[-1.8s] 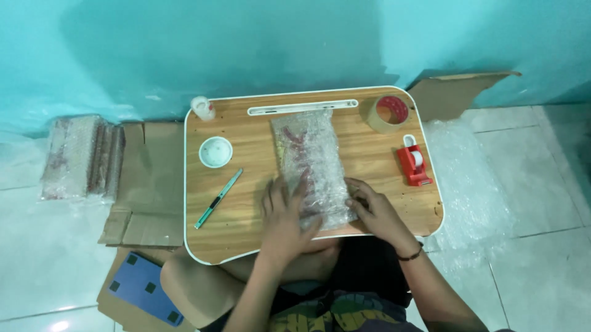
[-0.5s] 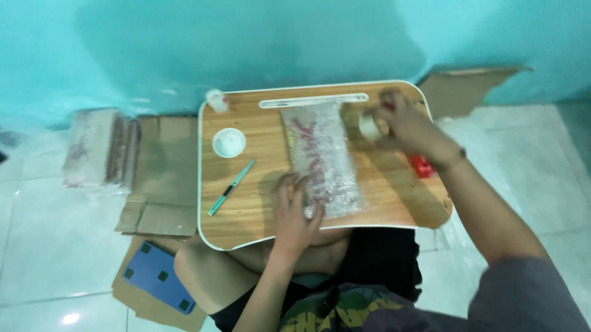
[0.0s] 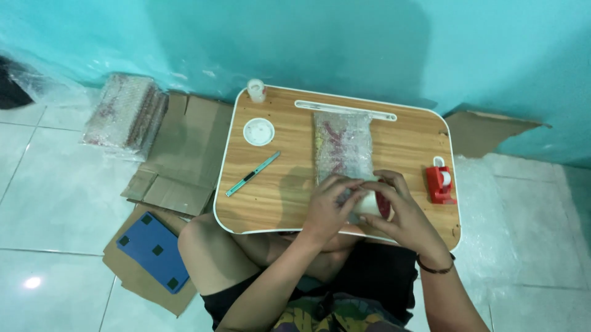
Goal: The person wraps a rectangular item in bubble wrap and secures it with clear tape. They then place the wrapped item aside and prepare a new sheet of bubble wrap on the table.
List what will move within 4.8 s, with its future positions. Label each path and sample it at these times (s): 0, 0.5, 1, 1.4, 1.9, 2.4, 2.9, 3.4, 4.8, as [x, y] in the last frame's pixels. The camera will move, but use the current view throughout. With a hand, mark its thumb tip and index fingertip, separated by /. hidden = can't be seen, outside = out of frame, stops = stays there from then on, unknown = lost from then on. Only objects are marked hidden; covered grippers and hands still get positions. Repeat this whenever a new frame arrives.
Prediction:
bubble-wrapped rectangular package: [344, 155] [344, 155] [344, 155] [344, 155] [340, 152] [320, 116] [329, 114] [335, 117] [370, 151]
clear packing tape roll with red core: [372, 203] [378, 176] [378, 228] [379, 227] [349, 266] [335, 269] [350, 255] [349, 277] [341, 269]
left hand: [365, 193]/[363, 182] [368, 161]/[366, 162] [374, 188]/[373, 189] [360, 188]/[361, 192] [327, 234]/[328, 236] [321, 237]/[317, 236] [342, 222]/[345, 225] [346, 239]/[348, 242] [330, 221]/[334, 224]
right hand: [363, 219]/[362, 183] [358, 201]/[380, 189] [366, 221]/[382, 190] [387, 203]/[374, 191] [353, 171]/[367, 151] [342, 127]/[344, 114] [367, 185]/[368, 182] [338, 165]/[339, 162] [383, 224]/[378, 215]

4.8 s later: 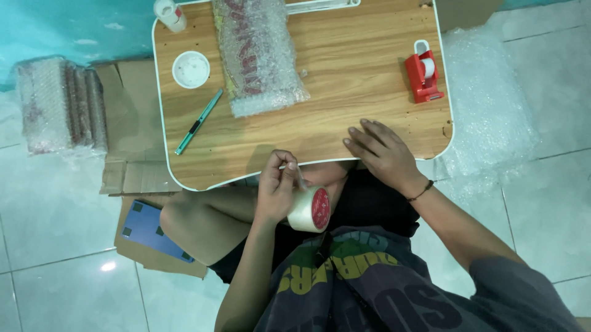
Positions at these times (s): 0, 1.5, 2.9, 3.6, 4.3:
clear packing tape roll with red core: [309, 209] [339, 195] [326, 208] [325, 222] [326, 224]
left hand: [291, 162]/[296, 164] [331, 145]/[327, 145] [332, 144]/[308, 128] [331, 140]/[305, 127] [203, 137]/[189, 133]
right hand: [354, 148]/[343, 141] [330, 211]/[332, 214] [318, 205]/[318, 189] [314, 213]/[312, 203] [323, 207]/[312, 208]

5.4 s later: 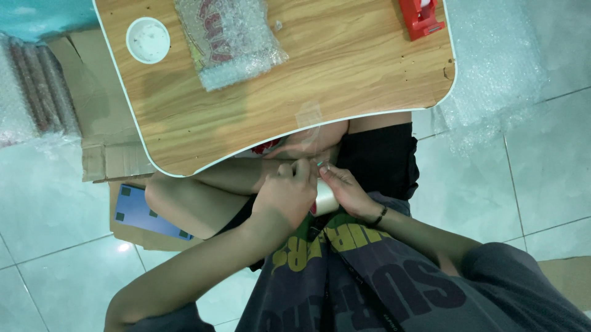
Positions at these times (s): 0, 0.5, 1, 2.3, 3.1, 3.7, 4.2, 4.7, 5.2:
clear packing tape roll with red core: [324, 196] [321, 195] [343, 161] outside stops
teal utility knife: [315, 166] [302, 162] [181, 93] [148, 121] stops
strip of clear tape: hidden [309, 130] [309, 130] [310, 132] [311, 146] [314, 134] [312, 139] [303, 134] [299, 127]
left hand: [297, 182]/[298, 178] [286, 181]/[283, 178] [172, 134]/[178, 106] [322, 161]/[289, 146] [323, 166]/[326, 163] [317, 158]/[297, 142] [318, 137]/[324, 148] [304, 133]/[322, 148] [303, 128]/[316, 135]
right hand: [322, 167]/[310, 181] [323, 168]/[310, 180] [335, 156]/[330, 146] [359, 103]/[350, 90] [329, 137]/[316, 155] [318, 154]/[319, 139] [323, 155]/[321, 149] [320, 151]/[317, 145] [317, 149]/[315, 140]

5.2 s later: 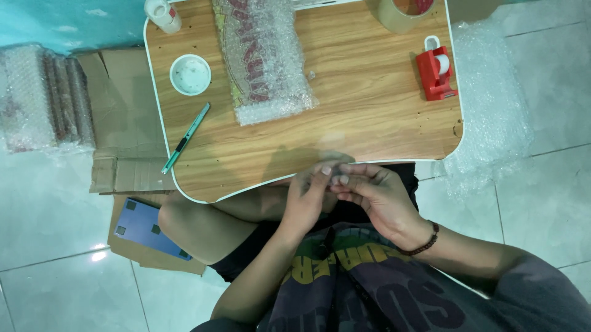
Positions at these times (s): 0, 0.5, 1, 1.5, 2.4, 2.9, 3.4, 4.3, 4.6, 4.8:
strip of clear tape: [332, 159] [317, 180] [300, 177] [295, 135] [283, 138] [265, 166] [278, 155] [295, 159] [289, 133] [288, 130]
left hand: [337, 160]/[344, 166] [309, 153]/[311, 148] [286, 174]/[285, 172] [266, 139]/[267, 140] [250, 143]/[253, 146] [241, 165]/[250, 170] [257, 166]/[264, 170] [274, 157]/[278, 161] [262, 136]/[262, 135] [262, 132]/[260, 132]
right hand: [344, 179]/[340, 169] [327, 192]/[326, 176] [308, 181]/[311, 173] [310, 131]/[315, 122] [315, 117]/[318, 108] [309, 104]/[310, 97] [319, 99]/[318, 97] [310, 149]/[307, 146] [310, 127]/[314, 108] [312, 121]/[314, 117]

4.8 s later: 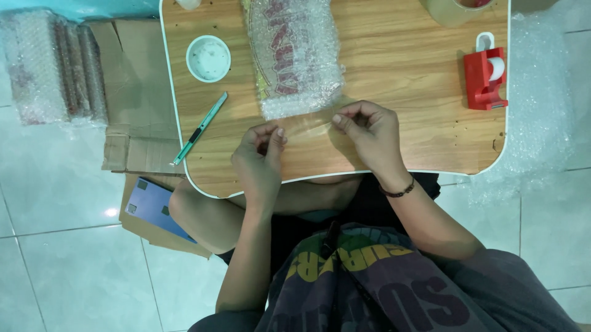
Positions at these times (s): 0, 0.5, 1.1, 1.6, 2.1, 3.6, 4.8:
bubble-wrapped rectangular package: [293, 50] [293, 50] [293, 50] [293, 44] [293, 43] [326, 52] [330, 88]
strip of clear tape: [308, 127] [306, 123] [304, 118] [304, 113] [304, 112] [374, 136] [341, 170]
left hand: [279, 128]/[278, 128] [275, 120]/[276, 123] [275, 118]/[274, 124] [277, 113]/[268, 120] [278, 111]/[253, 103] [290, 98]/[279, 68] [292, 141]/[301, 114]
right hand: [335, 119]/[338, 115] [334, 111]/[338, 108] [328, 106]/[335, 110] [330, 100]/[336, 105] [331, 97]/[347, 78] [374, 82]/[385, 72] [402, 144]/[377, 127]

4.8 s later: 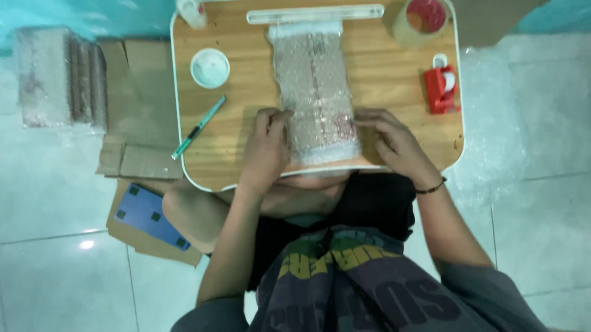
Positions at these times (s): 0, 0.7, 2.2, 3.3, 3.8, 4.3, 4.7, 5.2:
strip of clear tape: [325, 165] [328, 174] [323, 159] [325, 169] [326, 166] [326, 155] [324, 151] [325, 149]
left hand: [282, 140]/[290, 115] [307, 173]/[312, 152] [298, 164]/[306, 154] [297, 169]/[301, 159] [307, 167]/[304, 163] [304, 155]/[301, 155] [301, 151]/[300, 154] [305, 146]/[298, 152]
right hand: [377, 141]/[354, 125] [345, 171]/[342, 143] [349, 157]/[345, 149] [350, 162]/[348, 159] [350, 160]/[348, 158] [347, 149]/[347, 146] [347, 149]/[347, 145] [348, 144]/[350, 143]

